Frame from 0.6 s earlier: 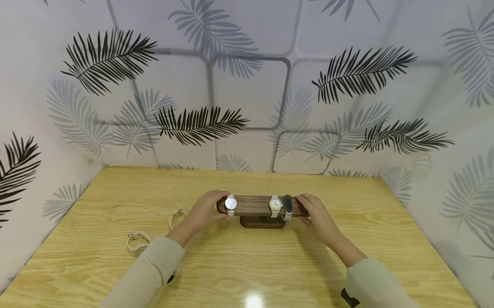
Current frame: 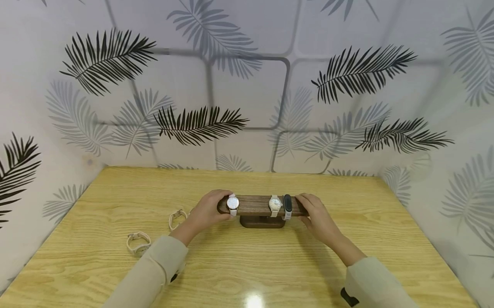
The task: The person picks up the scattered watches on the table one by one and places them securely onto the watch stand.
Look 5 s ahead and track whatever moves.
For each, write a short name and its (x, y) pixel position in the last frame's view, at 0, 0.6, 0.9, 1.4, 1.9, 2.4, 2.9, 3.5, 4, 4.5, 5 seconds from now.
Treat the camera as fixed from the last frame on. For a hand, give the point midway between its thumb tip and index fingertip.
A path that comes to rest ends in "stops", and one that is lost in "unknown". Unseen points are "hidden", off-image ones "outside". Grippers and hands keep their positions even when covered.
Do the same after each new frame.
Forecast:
white-faced watch with white strap: (232, 204) (243, 204) (242, 204) (243, 205) (247, 205) (255, 205) (258, 205) stops
left hand: (236, 201) (245, 201) (245, 202) (245, 202) (249, 202) (257, 202) (260, 202) (261, 201) (247, 195) (225, 198) (213, 205)

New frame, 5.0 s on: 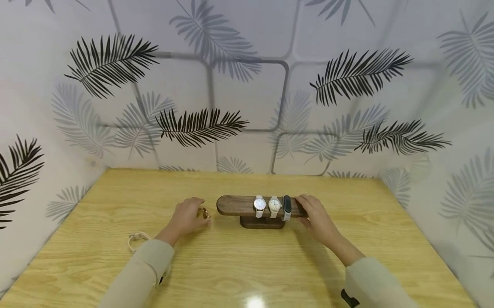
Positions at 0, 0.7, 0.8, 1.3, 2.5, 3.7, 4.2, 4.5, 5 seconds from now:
small rose-gold watch: (201, 214) (207, 214) (207, 213) (206, 209) (210, 204) (224, 204) stops
left hand: (213, 206) (214, 210) (215, 208) (213, 205) (217, 200) (231, 201) stops

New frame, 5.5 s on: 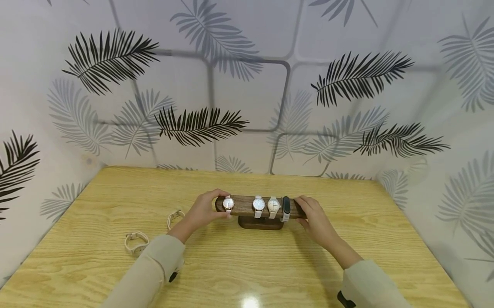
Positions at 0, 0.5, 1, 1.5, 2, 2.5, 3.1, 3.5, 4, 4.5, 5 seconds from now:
small rose-gold watch: (228, 204) (237, 206) (243, 206) stops
cream watch with gold rim: (176, 221) (176, 221) (176, 221) (176, 221) (176, 221) (176, 221) (176, 221) (180, 225) (185, 226) (202, 231) (230, 240)
left hand: (234, 202) (241, 203) (247, 203) (249, 203) (241, 200) (213, 200) (193, 217) (191, 219) (194, 221) (210, 224) (236, 230)

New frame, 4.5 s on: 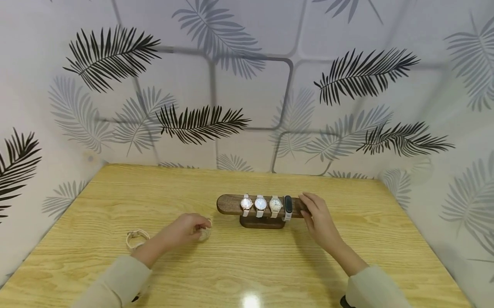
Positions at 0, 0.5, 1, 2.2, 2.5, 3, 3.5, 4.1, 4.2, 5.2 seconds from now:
cream watch with gold rim: (204, 230) (231, 240) (251, 246) (257, 243) (261, 243) (263, 245) (277, 244) (310, 231) (315, 228) (317, 209)
left hand: (211, 223) (237, 229) (256, 232) (257, 228) (259, 229) (260, 231) (240, 223) (222, 209) (221, 204) (236, 201)
right hand: (297, 200) (268, 219) (256, 234) (259, 233) (259, 235) (259, 238) (275, 236) (304, 226) (308, 224) (309, 205)

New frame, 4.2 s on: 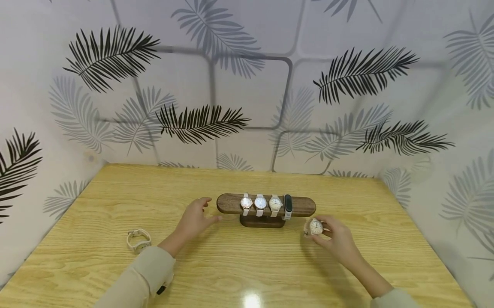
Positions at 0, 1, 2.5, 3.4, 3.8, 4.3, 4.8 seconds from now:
cream watch with gold rim: (315, 227) (316, 208) (307, 205) (303, 206) stops
left hand: (221, 204) (236, 201) (236, 199) (236, 200) (236, 199) (232, 200) (201, 204)
right hand: (308, 223) (309, 204) (302, 202) stops

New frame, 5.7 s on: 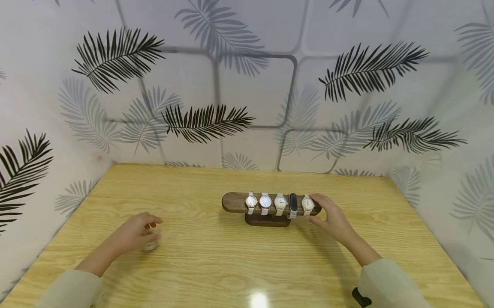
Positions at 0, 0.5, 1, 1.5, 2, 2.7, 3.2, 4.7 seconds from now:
cream watch with beige strap: (150, 241) (152, 241) (160, 236) (172, 226) (198, 213) (219, 202) (223, 201) (232, 202)
left hand: (171, 224) (169, 233) (174, 224) (181, 210) (200, 201) (219, 192) (224, 191) (236, 197)

